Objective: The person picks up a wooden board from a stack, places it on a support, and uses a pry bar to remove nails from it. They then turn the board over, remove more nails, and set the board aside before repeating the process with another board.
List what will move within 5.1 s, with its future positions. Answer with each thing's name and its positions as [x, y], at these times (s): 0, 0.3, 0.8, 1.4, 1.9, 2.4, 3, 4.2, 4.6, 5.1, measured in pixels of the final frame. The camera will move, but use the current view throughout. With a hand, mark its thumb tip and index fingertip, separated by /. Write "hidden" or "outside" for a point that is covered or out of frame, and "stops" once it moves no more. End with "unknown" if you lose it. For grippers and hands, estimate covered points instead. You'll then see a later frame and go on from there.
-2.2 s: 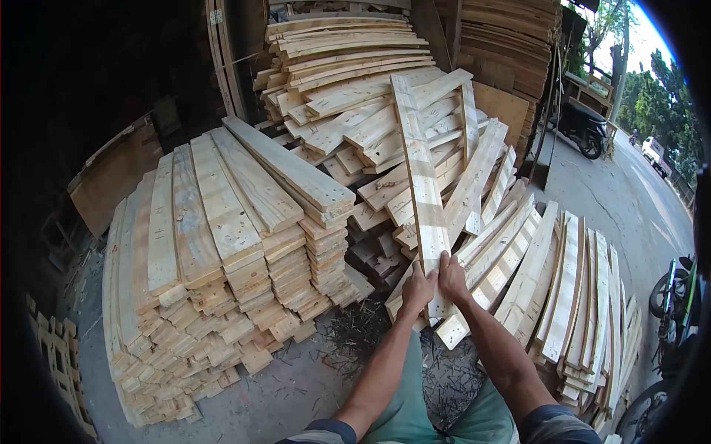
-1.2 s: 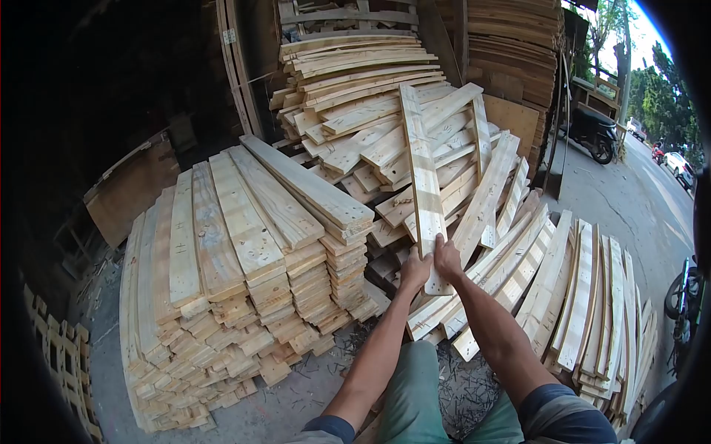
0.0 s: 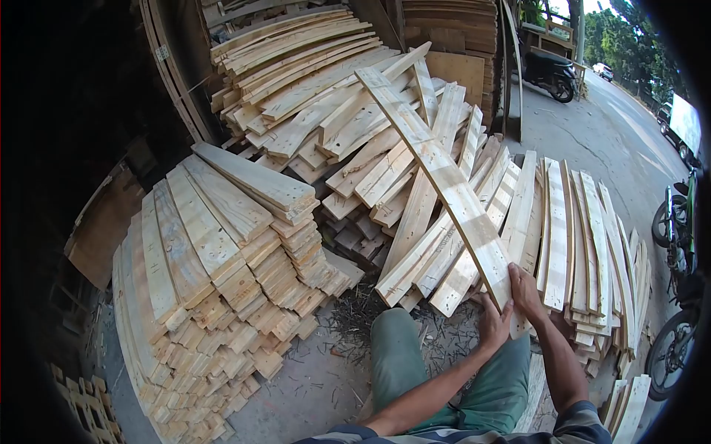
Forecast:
pale wooden board with brown bands: [447, 183] [479, 237] [496, 258] [536, 286] [486, 170] [485, 214] [495, 224] [535, 259] [535, 272] [534, 289]
narrow pale board with nails: [425, 92] [425, 92] [425, 92] [425, 92] [425, 92] [425, 92] [425, 92] [425, 92] [452, 131] [458, 125]
left hand: [511, 301]/[492, 294] [526, 362]/[510, 356] [531, 389]/[521, 378] [541, 381]/[533, 374] [492, 172]/[487, 179] [497, 236]/[483, 244] [511, 250]/[494, 255] [468, 206]/[459, 203] [444, 196]/[433, 196] [439, 180]/[435, 178]
right hand: [514, 267]/[511, 275] [535, 333]/[535, 344] [547, 369]/[551, 380] [545, 430]/[549, 431] [534, 238]/[543, 247] [525, 292]/[533, 300] [541, 311]/[544, 325] [534, 346]/[518, 360] unknown

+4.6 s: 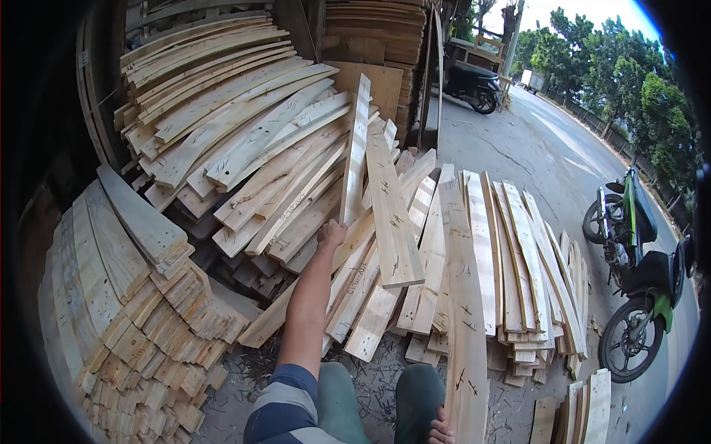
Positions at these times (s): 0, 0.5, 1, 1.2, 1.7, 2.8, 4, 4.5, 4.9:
pale wooden board with brown bands: [459, 304] [459, 321] [454, 320] [452, 330] [454, 334] [452, 266] stops
tan wooden board with nails: [390, 211] [390, 211] [390, 211] [390, 211] [387, 218] [327, 256] stops
narrow pale board with nails: [355, 150] [360, 143] [296, 263] stops
pale board with dark knots: hidden hidden hidden hidden hidden hidden [322, 135] [378, 199] [378, 199]
whitish wooden board: hidden hidden hidden hidden hidden hidden [340, 130] [389, 180] [380, 173]
left hand: [346, 225]/[334, 225] [339, 208]/[334, 206] [352, 333]/[338, 320] [381, 301]/[385, 305] [381, 274]/[388, 287] [272, 246]/[254, 235] [329, 189]/[305, 206] [393, 275]/[372, 273] [396, 253]/[387, 260]

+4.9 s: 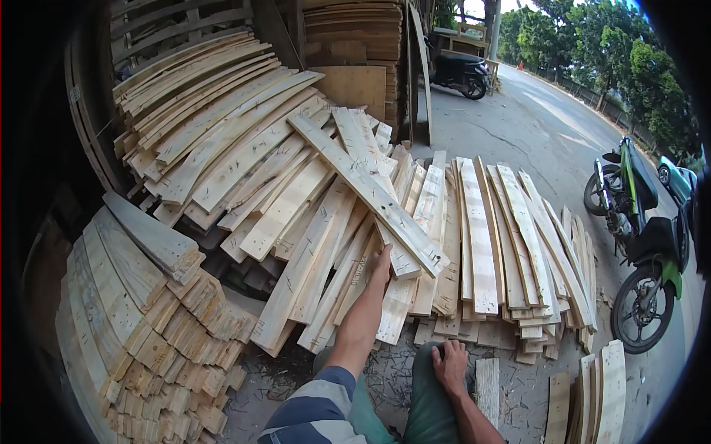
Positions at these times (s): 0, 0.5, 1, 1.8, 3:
pale board with dark knots: [371, 192] [371, 192] [362, 217] [363, 222] [338, 244]
whitish wooden board: [369, 169] [370, 171] [376, 199] stops
left hand: [392, 243]/[386, 251] [391, 257]/[384, 259] [376, 250]/[365, 256] [374, 259]/[348, 264] [295, 310]/[287, 296]
right hand: [435, 350]/[442, 348] [441, 348]/[447, 345] [433, 317]/[440, 311] [389, 320]/[390, 321] [366, 335]/[371, 333]

